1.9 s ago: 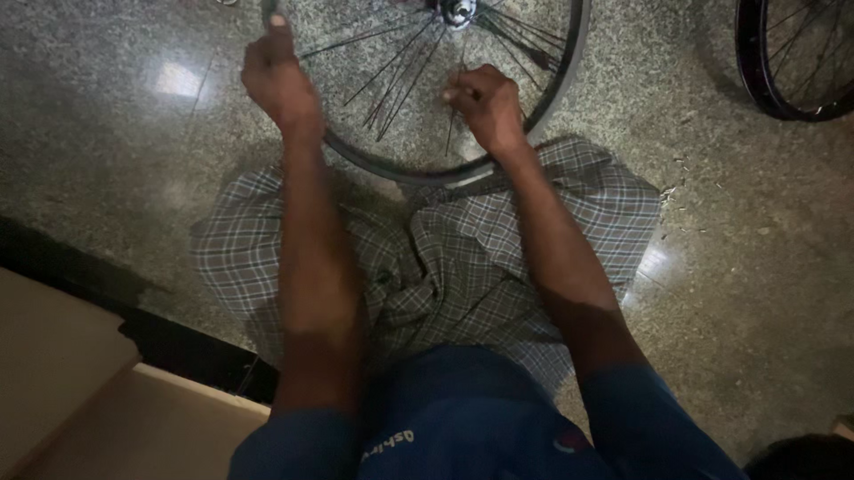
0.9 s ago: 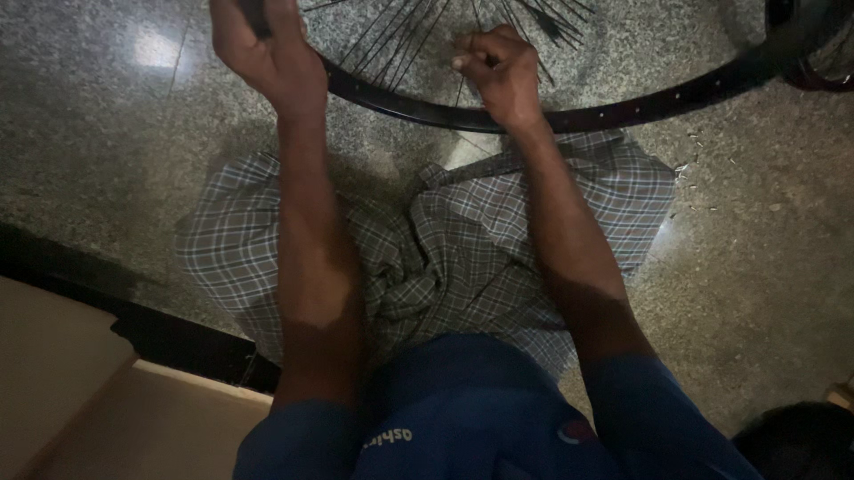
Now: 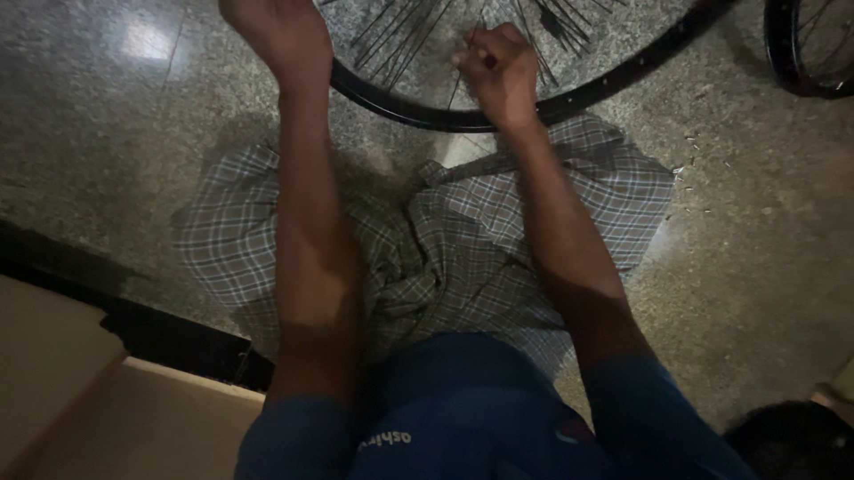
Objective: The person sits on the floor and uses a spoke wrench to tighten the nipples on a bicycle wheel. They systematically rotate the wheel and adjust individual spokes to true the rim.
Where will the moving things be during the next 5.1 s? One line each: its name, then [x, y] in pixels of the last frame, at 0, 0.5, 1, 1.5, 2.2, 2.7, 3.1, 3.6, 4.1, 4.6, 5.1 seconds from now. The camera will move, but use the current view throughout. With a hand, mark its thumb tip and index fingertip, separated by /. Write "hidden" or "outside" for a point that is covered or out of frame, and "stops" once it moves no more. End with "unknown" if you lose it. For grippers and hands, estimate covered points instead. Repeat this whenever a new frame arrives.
black bicycle wheel with loose spokes: [474, 16] outside outside outside outside outside outside outside outside outside outside
right hand: [460, 57]/[469, 41] [449, 74]/[453, 57] [463, 74]/[463, 55] [461, 79]/[468, 57] [493, 90]/[489, 67] [494, 79]/[476, 78] [492, 78]/[476, 75] [480, 79]/[478, 81] [471, 71]/[472, 82] [470, 82]/[470, 85] [471, 70]/[467, 54]

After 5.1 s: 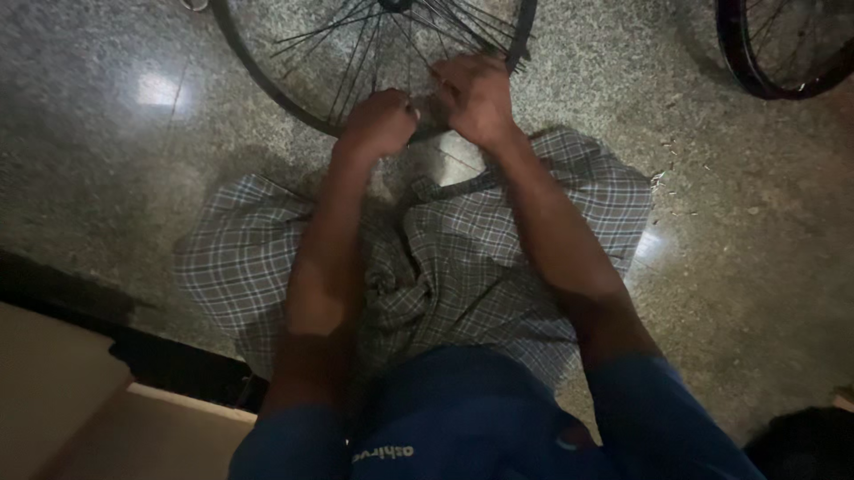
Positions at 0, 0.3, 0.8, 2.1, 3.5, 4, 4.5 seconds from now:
black bicycle wheel with loose spokes: [387, 7] [380, 7] [378, 4] outside stops
left hand: [415, 112]/[404, 118] [420, 110]/[408, 112] [419, 104]/[410, 106] [429, 99]/[413, 106] [424, 99]/[410, 104] [428, 98]/[414, 101] [419, 89]/[411, 96]
right hand: [442, 85]/[437, 71] [454, 77]/[452, 64] [689, 185]/[713, 171] [685, 195]/[726, 192] [679, 186]/[682, 189] [615, 185]/[645, 159] [621, 215]/[632, 194]

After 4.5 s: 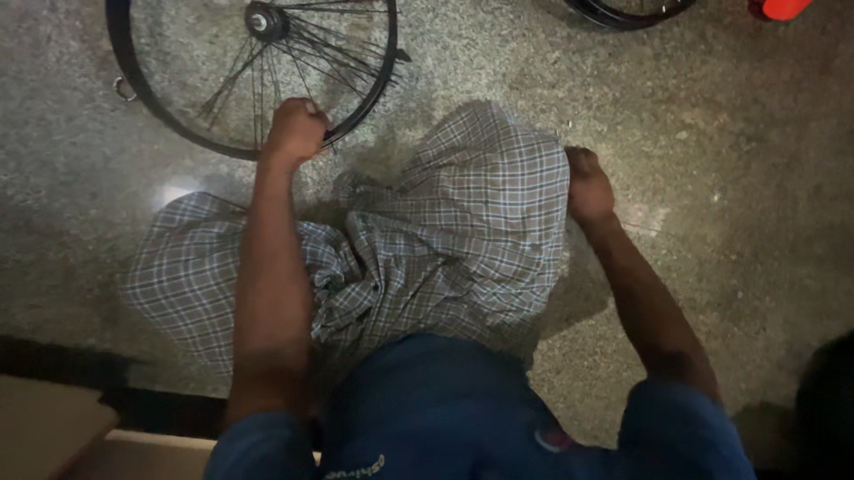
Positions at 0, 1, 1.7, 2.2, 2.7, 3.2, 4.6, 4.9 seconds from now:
black bicycle wheel with loose spokes: [260, 24] [254, 32] [239, 46] [246, 59] [249, 65] [249, 68] [250, 61] [241, 61]
handful of silver spoke nipples: hidden [617, 121] [348, 168] [337, 164] [341, 165] hidden [333, 149] [332, 150]
left hand: [322, 115]/[319, 124] [324, 116]/[318, 118] [324, 113]/[312, 115] [323, 108]/[316, 109] [331, 102]/[318, 105] [331, 102]/[321, 109] [335, 104]/[327, 119] [329, 99]/[320, 113]
right hand: [555, 175]/[559, 152] [632, 111]/[632, 103] [359, 149]/[353, 141] [352, 150]/[346, 145] [348, 152]/[349, 144] [344, 149]/[343, 143] [353, 129]/[338, 135] [348, 129]/[336, 131]

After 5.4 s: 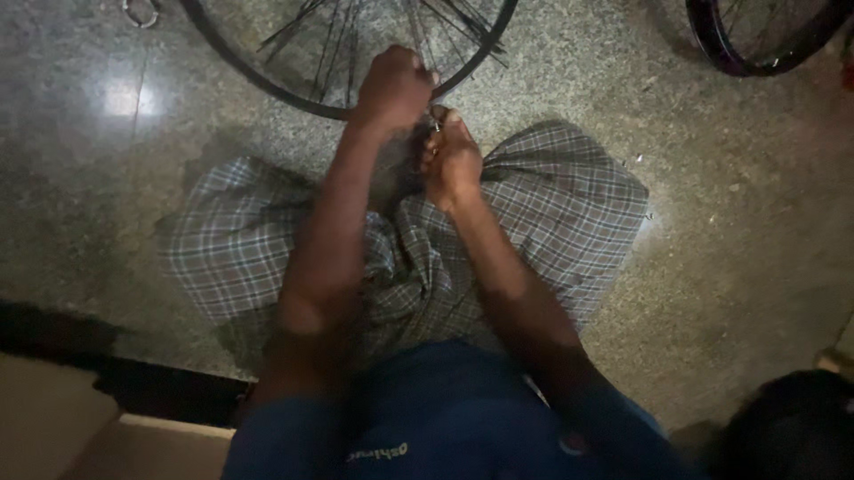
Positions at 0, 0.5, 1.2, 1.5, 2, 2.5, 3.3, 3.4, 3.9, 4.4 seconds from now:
black bicycle wheel with loose spokes: [354, 7] [359, 2] outside outside outside outside outside outside outside outside
handful of silver spoke nipples: [436, 129] hidden hidden hidden [463, 125] [482, 127] hidden hidden hidden hidden
left hand: [436, 76]/[418, 81] [432, 78]/[419, 81] [416, 82]/[396, 82] [439, 101]/[434, 62] [445, 100]/[444, 75] [444, 94]/[443, 75] [446, 91]/[441, 70] [446, 93]/[441, 70] [446, 96]/[442, 76] [453, 116]/[444, 84]
right hand: [454, 116]/[437, 112] [442, 123]/[441, 110] [458, 90]/[454, 87] [465, 90]/[454, 98] [472, 99]/[462, 100] [477, 115]/[480, 99] [477, 99]/[470, 98] [478, 103]/[471, 96] [466, 113]/[466, 103] [482, 99]/[465, 97]

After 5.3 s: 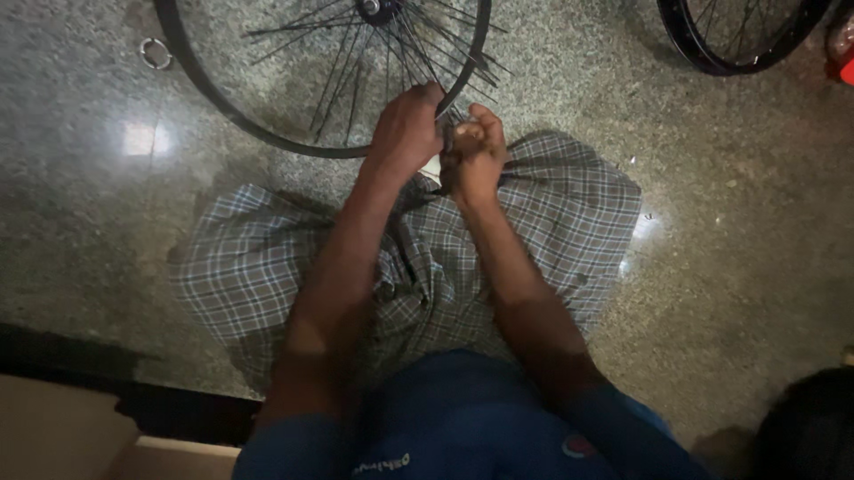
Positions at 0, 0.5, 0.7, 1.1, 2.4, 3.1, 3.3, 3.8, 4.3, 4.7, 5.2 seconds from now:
black bicycle wheel with loose spokes: [347, 12] [350, 11] [350, 13] [355, 13] [352, 39] [356, 39] [355, 36] [357, 36] [358, 39] [357, 38] [343, 34]
left hand: [435, 124]/[434, 101] [435, 123]/[436, 102] [436, 125]/[436, 104] [444, 130]/[439, 103] [420, 175]/[418, 170] [406, 113]/[408, 116] [405, 101]/[408, 114] [420, 120]/[409, 119] [420, 128]/[412, 125] [416, 132]/[412, 119] [423, 114]/[410, 113]
right hand: [465, 121]/[469, 108] [471, 112]/[457, 120] [466, 125]/[466, 112] [470, 120]/[462, 114] [510, 103]/[505, 110] [404, 104]/[404, 107] [412, 99]/[406, 101] [418, 112]/[417, 97] [426, 94]/[425, 80] [424, 81]/[420, 65] [406, 72]/[410, 65]

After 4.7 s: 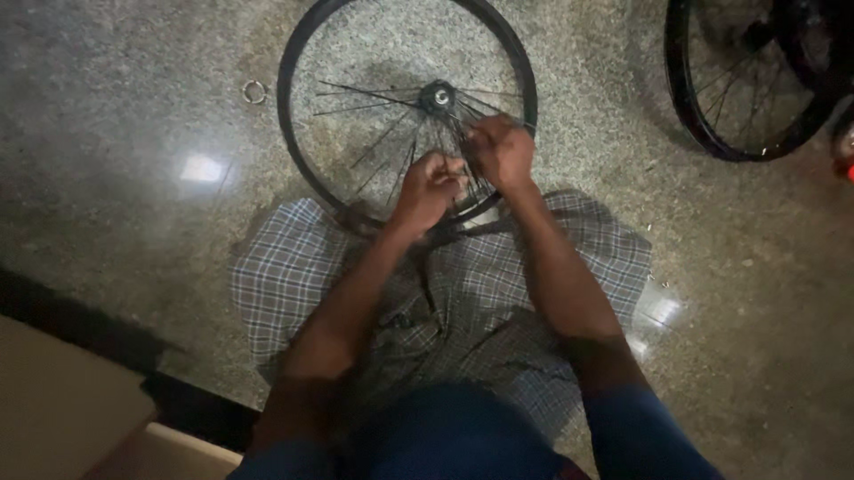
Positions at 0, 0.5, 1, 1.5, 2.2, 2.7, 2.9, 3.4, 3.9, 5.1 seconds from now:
black bicycle wheel with loose spokes: [422, 100] [411, 97] [412, 97] [405, 95] [401, 97] [392, 99] [389, 97] stops
left hand: [461, 178]/[458, 168] [469, 163]/[458, 161] [460, 162]/[452, 162] [456, 162]/[448, 162] [456, 159]/[447, 160] [454, 139]/[444, 154] [435, 148]/[428, 151] [432, 155]/[429, 152] [432, 158]/[429, 155] [436, 152]/[431, 145]
right hand: [473, 136]/[470, 124] [458, 129]/[462, 124] [465, 133]/[465, 131] [466, 110]/[465, 104] [441, 129]/[452, 112] [446, 136]/[451, 135] [447, 140]/[450, 137] [458, 130]/[458, 123] [466, 95]/[465, 86] [459, 84]/[461, 81]

